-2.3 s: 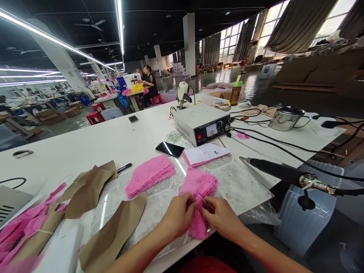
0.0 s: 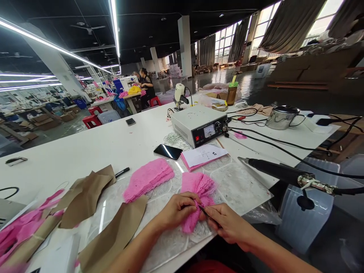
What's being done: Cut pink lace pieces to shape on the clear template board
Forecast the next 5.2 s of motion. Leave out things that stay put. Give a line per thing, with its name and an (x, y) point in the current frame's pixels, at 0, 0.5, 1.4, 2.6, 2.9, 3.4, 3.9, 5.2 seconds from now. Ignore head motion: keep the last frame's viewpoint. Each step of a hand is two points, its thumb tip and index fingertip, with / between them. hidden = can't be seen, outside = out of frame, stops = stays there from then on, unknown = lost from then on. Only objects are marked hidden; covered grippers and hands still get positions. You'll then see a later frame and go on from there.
bundle of pink lace pieces: (197, 196) (198, 196) (198, 195) (202, 184) (200, 183) (144, 149) (149, 176) (147, 177)
orange-handled thread snips: (208, 216) (208, 215) (208, 183) (209, 163) (212, 160) (163, 137) (180, 173) (200, 191)
curved brown paper piece: (114, 234) (114, 234) (114, 234) (114, 234) (114, 234) (114, 234) (114, 234) (99, 185)
creased brown paper piece: (86, 197) (86, 197) (86, 197) (86, 197) (86, 197) (86, 197) (86, 197) (98, 196)
left hand: (200, 207)/(198, 217) (200, 206)/(198, 216) (201, 210)/(201, 216) (195, 189)/(194, 179) (178, 193)/(184, 185) (128, 163)/(136, 157) (126, 199)/(128, 188) (99, 189)/(98, 190)
right hand: (200, 204)/(203, 222) (204, 203)/(203, 221) (212, 193)/(196, 179) (205, 171)/(204, 174) (205, 170)/(210, 174) (159, 145)/(155, 146) (171, 181)/(164, 175) (190, 201)/(182, 195)

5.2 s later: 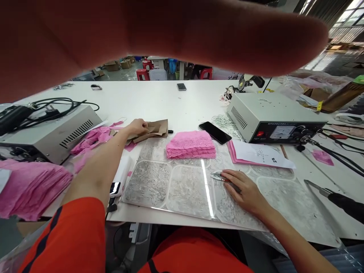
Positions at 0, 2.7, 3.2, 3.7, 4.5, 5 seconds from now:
orange-handled thread snips: (225, 180) (240, 181) (222, 176) (269, 166) (302, 160) (302, 160)
white paper label: (263, 155) (263, 155) (263, 155) (263, 155) (250, 148) (269, 144)

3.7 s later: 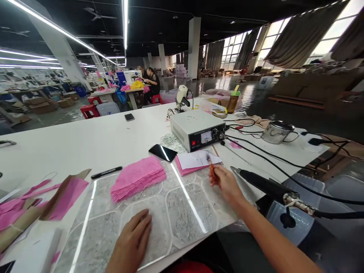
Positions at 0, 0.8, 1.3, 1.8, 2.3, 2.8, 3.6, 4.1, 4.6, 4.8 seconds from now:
orange-handled thread snips: (211, 168) (227, 155) stops
white paper label: (198, 159) (191, 161) (199, 154) (146, 217) (83, 210) (81, 209) (71, 210) (72, 206) stops
black marker pen: (106, 173) (106, 173) (106, 173) (106, 173) (106, 173) (99, 182) (97, 193) (101, 190) stops
left hand: (149, 227)/(153, 217) (147, 235)/(153, 224) (157, 211)/(164, 204) (147, 202)/(150, 192) (80, 223)/(74, 216) (106, 208)/(106, 199) (110, 201)/(106, 196) (111, 198)/(117, 190) (128, 185)/(134, 184) (130, 184)/(135, 182)
right hand: (212, 168)/(207, 170) (206, 168)/(198, 157) (206, 158)/(200, 156) (160, 188)/(149, 193) (112, 203)/(98, 202) (102, 182)/(104, 177) (104, 191)/(105, 186) (155, 163)/(152, 165) (156, 170)/(154, 171) (155, 171)/(153, 172)

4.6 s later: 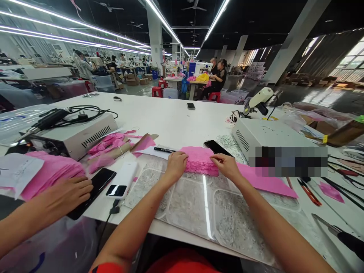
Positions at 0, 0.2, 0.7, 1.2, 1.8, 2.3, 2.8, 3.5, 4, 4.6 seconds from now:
left hand: (186, 158)/(189, 160) (186, 158)/(190, 159) (186, 161)/(189, 162) (190, 163)/(188, 159) (187, 163)/(189, 164) (187, 163)/(189, 164) (201, 163)/(205, 162) (200, 166)/(207, 165) (200, 168)/(207, 165) (175, 155)/(179, 155)
right hand: (213, 159)/(209, 160) (210, 160)/(207, 160) (210, 162)/(207, 161) (209, 164)/(207, 163) (210, 166)/(210, 164) (210, 167)/(211, 165) (211, 161)/(210, 163) (211, 160)/(210, 163) (210, 160)/(211, 163) (229, 173)/(232, 177)

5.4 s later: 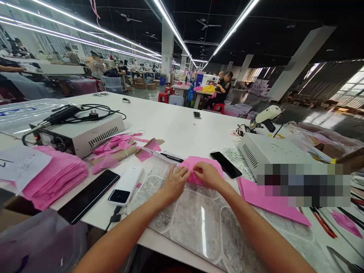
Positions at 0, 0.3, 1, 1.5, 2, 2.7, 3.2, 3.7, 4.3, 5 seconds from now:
left hand: (183, 178)/(192, 174) (183, 179)/(191, 176) (181, 180)/(191, 176) (182, 179)/(192, 175) (184, 178)/(193, 174) (186, 171)/(190, 172) (187, 169)/(185, 168) unknown
right hand: (195, 172)/(194, 173) (197, 173)/(195, 174) (198, 172)/(196, 174) (198, 171)/(196, 173) (198, 169)/(197, 171) outside (219, 177)/(215, 174) (217, 172)/(216, 176) stops

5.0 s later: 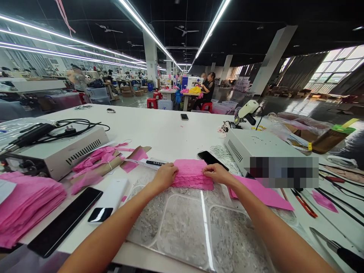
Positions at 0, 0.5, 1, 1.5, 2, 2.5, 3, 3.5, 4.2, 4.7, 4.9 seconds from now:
single pink lace piece: hidden (189, 171) (188, 209) (173, 227) stops
single pink lace piece: hidden hidden (184, 185) (179, 198) (177, 196) (185, 179) (189, 170) (179, 172) (183, 170) stops
left hand: (176, 171)/(177, 174) (169, 179)/(173, 180) (158, 207)/(164, 210) (160, 221)/(164, 228) (154, 218)/(161, 218) (170, 191)/(171, 195) (172, 175)/(172, 177) (170, 175)/(171, 170) (168, 181)/(171, 171) (168, 179)/(170, 170) (168, 177)/(167, 174)
right hand: (204, 173)/(204, 177) (206, 181)/(202, 183) (204, 229)/(201, 237) (192, 200)/(185, 199) (191, 188)/(186, 189) (199, 175)/(194, 172) (200, 160)/(198, 162) (187, 170)/(184, 171) (172, 176)/(170, 179) stops

